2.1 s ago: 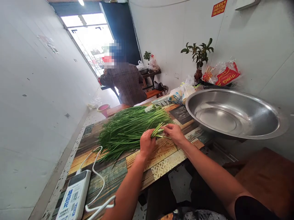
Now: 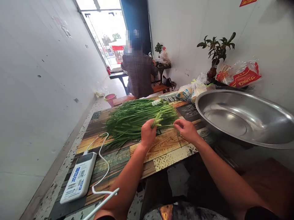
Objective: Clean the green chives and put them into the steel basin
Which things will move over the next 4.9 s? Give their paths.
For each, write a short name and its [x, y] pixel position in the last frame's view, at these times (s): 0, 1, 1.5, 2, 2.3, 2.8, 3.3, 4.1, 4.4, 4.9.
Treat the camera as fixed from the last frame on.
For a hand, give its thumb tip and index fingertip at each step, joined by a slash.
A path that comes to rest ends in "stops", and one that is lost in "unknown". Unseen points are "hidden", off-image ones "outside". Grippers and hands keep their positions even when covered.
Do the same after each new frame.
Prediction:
handful of green chives: [156, 123] [153, 121] [154, 122] [155, 122] [156, 123] [156, 123] [159, 124] [161, 128] stops
left hand: [156, 123]/[158, 123] [161, 122]/[161, 123] [161, 122]/[161, 121] [162, 124]/[161, 125] [163, 125]/[162, 127] [162, 125]/[161, 127] [164, 126]/[162, 131] [165, 130]/[164, 134] [166, 130]/[165, 133] [164, 129]/[164, 131]
right hand: [175, 125]/[173, 125] [161, 131]/[161, 128] [161, 123]/[159, 124] [164, 126]/[163, 129] [165, 125]/[163, 125] [170, 119]/[169, 119] [167, 127]/[165, 127] [169, 127]/[169, 129] [167, 128]/[167, 128] [175, 118]/[178, 122]

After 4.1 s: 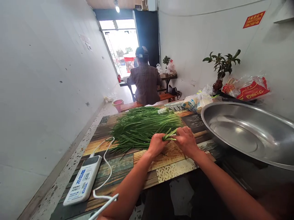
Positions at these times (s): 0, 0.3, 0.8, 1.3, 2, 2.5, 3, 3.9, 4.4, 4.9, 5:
handful of green chives: [166, 137] [166, 136] [165, 135] [166, 135] [165, 135] [167, 135] [170, 138] [153, 128] [145, 126] [129, 122] [136, 121]
left hand: [170, 140]/[169, 143] [170, 139]/[170, 142] [169, 138]/[168, 140] [170, 138]/[168, 141] [170, 137]/[166, 142] [169, 139]/[169, 140] [169, 140]/[171, 140] [160, 128]/[159, 129] [152, 123]/[151, 123] [134, 113]/[134, 114] [137, 115]/[137, 112]
right hand: [174, 136]/[174, 139] [172, 137]/[172, 138] [180, 128]/[183, 132] [184, 134]/[179, 127] [175, 133]/[172, 134] [184, 128]/[187, 136] [184, 131]/[188, 138] [182, 135]/[184, 139] [165, 136]/[162, 132] [164, 134]/[162, 129] [166, 132]/[167, 134]

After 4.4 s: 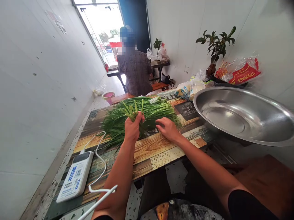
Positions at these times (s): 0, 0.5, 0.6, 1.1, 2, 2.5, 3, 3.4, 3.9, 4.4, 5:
handful of green chives: [134, 117] [113, 113] [121, 112] [149, 119] [159, 124] [160, 125] [159, 125] [160, 127] stops
left hand: [142, 113]/[141, 113] [118, 104]/[118, 104] [121, 105]/[120, 102] [144, 118]/[147, 114] [157, 123]/[161, 120] [157, 125]/[162, 121] [156, 124]/[161, 121] [156, 124]/[162, 121] [161, 125]/[164, 122] stops
right hand: [157, 126]/[154, 121] [156, 123]/[154, 119] [158, 122]/[159, 124] [168, 109]/[168, 108] [165, 121]/[166, 116] [165, 122]/[165, 122] [171, 118]/[172, 119] [176, 120]/[172, 116] [165, 121]/[163, 126] [173, 114]/[171, 117] [174, 114]/[175, 117]

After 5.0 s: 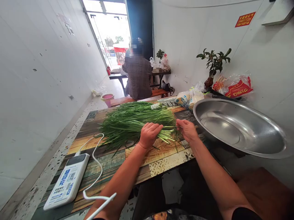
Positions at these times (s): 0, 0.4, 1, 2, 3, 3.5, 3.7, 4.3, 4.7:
right hand: [176, 120]/[176, 124] [165, 125]/[165, 127] [178, 119]/[181, 126] [168, 130]/[170, 136] [173, 127]/[174, 128] [171, 129]/[171, 130] [171, 128]/[171, 130] [169, 130]/[169, 131] [176, 123]/[177, 128]

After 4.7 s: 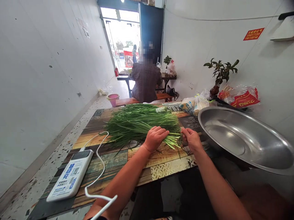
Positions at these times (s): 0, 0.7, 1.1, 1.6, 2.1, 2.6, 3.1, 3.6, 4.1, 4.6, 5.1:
handful of green chives: [168, 139] [169, 141] [168, 140] [168, 140] [168, 140] [168, 140] [169, 140] [167, 135] [165, 134] [168, 138] [169, 137]
right hand: [181, 128]/[181, 133] [173, 133]/[176, 140] [176, 134]/[175, 139] [182, 129]/[182, 133] [180, 131]/[183, 138] [175, 133]/[180, 140] [179, 135]/[179, 139] [175, 122]/[174, 118] [171, 117]/[170, 118] [172, 133]/[172, 133] [179, 129]/[180, 131]

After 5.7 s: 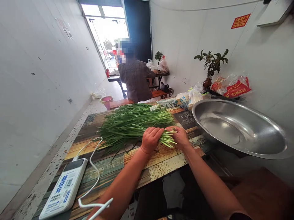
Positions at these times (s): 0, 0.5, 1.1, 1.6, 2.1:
left hand: [162, 134]/[164, 130] [159, 134]/[163, 131] [159, 136]/[163, 133] [159, 136]/[163, 134] [155, 134]/[160, 130]
right hand: [167, 130]/[166, 130] [169, 129]/[167, 129] [171, 133]/[167, 128] [166, 135]/[164, 137] [182, 123]/[184, 131]

